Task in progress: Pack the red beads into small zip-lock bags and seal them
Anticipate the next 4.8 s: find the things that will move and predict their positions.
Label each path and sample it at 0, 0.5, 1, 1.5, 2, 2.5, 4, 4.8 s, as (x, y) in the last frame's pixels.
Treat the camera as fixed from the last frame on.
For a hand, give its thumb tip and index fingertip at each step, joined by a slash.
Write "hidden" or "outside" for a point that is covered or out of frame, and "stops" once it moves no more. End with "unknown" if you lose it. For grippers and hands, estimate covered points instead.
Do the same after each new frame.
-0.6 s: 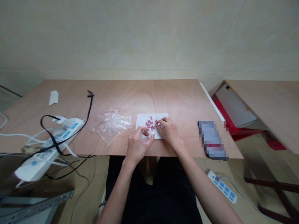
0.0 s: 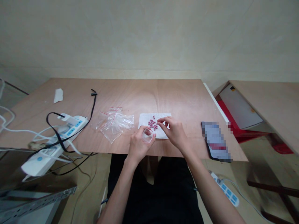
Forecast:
small clear zip-lock bag: (148, 135) (149, 136) (154, 137) (157, 141) (158, 141) (160, 145) (180, 115) (180, 115)
small clear zip-lock bag: hidden hidden hidden hidden hidden hidden (146, 127) (145, 134)
left hand: (153, 134)/(150, 131) (155, 136)/(152, 132) (151, 135)/(150, 130) (155, 135)/(154, 136) (156, 136)/(155, 137) (160, 137)/(159, 138) (144, 133)/(139, 135) (151, 142)/(139, 121)
right hand: (157, 123)/(156, 123) (149, 133)/(148, 134) (157, 133)/(158, 128) (155, 137)/(154, 137) (160, 135)/(160, 137) (160, 138)/(161, 140) (144, 133)/(147, 131) (152, 138)/(151, 135)

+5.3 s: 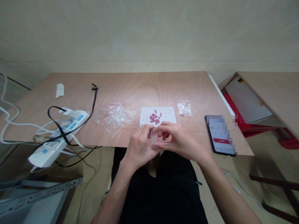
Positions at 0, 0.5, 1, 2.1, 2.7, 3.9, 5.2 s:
small clear zip-lock bag: (154, 138) (147, 139) (147, 138) (144, 133) (146, 133) (153, 135) (159, 137)
left hand: (161, 143)/(157, 135) (155, 138)/(150, 135) (154, 138)/(150, 133) (154, 132)/(149, 129) (155, 132)/(150, 130) (149, 129)/(149, 130) (155, 133)/(154, 134)
right hand: (154, 145)/(153, 140) (159, 122)/(157, 119) (161, 120)/(158, 121) (161, 120)/(159, 119) (156, 122)/(156, 122) (154, 132)/(153, 130) (165, 134)/(166, 135)

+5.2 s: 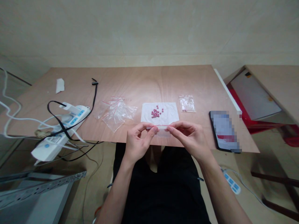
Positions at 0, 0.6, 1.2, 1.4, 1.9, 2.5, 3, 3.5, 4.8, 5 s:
small clear zip-lock bag: (161, 133) (160, 135) (161, 134) (186, 118) (187, 105) stops
small clear zip-lock bag: hidden hidden hidden hidden (122, 114) (152, 117) (150, 125) (152, 125) (152, 123) (152, 122)
left hand: (157, 128)/(156, 129) (160, 130)/(160, 131) (156, 125)/(162, 127) (142, 118)/(148, 116) (120, 114)/(117, 114) (150, 114)/(152, 114) (162, 125)/(157, 119) (158, 128)/(152, 119) (158, 123)/(154, 117) (159, 123)/(154, 117)
right hand: (167, 130)/(168, 130) (161, 132)/(161, 131) (167, 127)/(166, 128) (188, 105)/(187, 99) (190, 96)/(195, 89) (157, 115)/(155, 114) (165, 110)/(162, 109) (159, 115)/(158, 116) (161, 110)/(161, 110) (163, 111)/(163, 112)

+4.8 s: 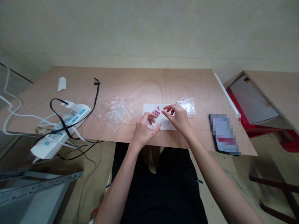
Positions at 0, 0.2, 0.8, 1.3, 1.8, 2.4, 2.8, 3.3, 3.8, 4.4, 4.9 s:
small clear zip-lock bag: (152, 123) (152, 123) (155, 122) (161, 121) (163, 123) (163, 123) (164, 125) (165, 127) (168, 127) (184, 108) (185, 107)
left hand: (159, 124)/(155, 118) (159, 124)/(155, 118) (161, 123)/(157, 117) (157, 116)/(154, 113) (161, 117)/(158, 117) (159, 117)/(157, 118) (163, 120)/(160, 121) (165, 122)/(163, 123) (162, 120)/(163, 122) (134, 113)/(133, 110) (120, 108)/(119, 105)
right hand: (161, 111)/(161, 111) (164, 112)/(163, 113) (158, 115)/(159, 117) (162, 117)/(167, 111) (159, 118)/(160, 120) (163, 119)/(162, 120) (164, 120)/(164, 122) (165, 122)/(163, 127) (170, 119)/(169, 123) (186, 100)/(187, 96) (182, 104)/(185, 96)

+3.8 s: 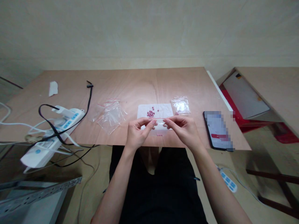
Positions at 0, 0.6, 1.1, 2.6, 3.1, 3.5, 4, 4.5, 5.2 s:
small clear zip-lock bag: (160, 128) (178, 108) stops
small clear zip-lock bag: hidden hidden (116, 116) (140, 126) (143, 124) stops
left hand: (156, 120)/(157, 123) (129, 114)/(127, 112) (115, 110)/(114, 107) (150, 126)/(144, 120) (151, 125)/(146, 119) (152, 123)/(147, 118) (152, 123)/(148, 118) (151, 123)/(146, 119) (153, 121)/(147, 117)
right hand: (164, 120)/(164, 123) (180, 99)/(181, 95) (176, 103)/(179, 95) (158, 115)/(156, 113) (148, 117)/(149, 117) (160, 110)/(159, 108) (153, 114)/(152, 114) (156, 109)/(154, 107) (142, 121)/(143, 122)

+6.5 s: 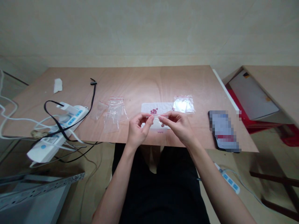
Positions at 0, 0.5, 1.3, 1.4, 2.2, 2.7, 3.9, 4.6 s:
small clear zip-lock bag: (158, 124) (160, 125) (164, 127) (165, 126) (181, 104) stops
small clear zip-lock bag: (111, 123) (111, 123) (111, 123) (111, 123) (111, 123) (110, 120) (152, 125) (155, 130)
left hand: (154, 117)/(153, 118) (160, 120)/(158, 122) (158, 120)/(161, 121) (156, 120)/(160, 121) (112, 120)/(105, 119) (118, 118)/(106, 116) (153, 120)/(151, 124) (161, 140)/(159, 117)
right hand: (158, 118)/(160, 120) (159, 119)/(161, 122) (167, 119)/(166, 119) (167, 117)/(166, 115) (183, 101)/(184, 95) (178, 104)/(178, 97) (152, 121)/(151, 114) (152, 135)/(151, 129)

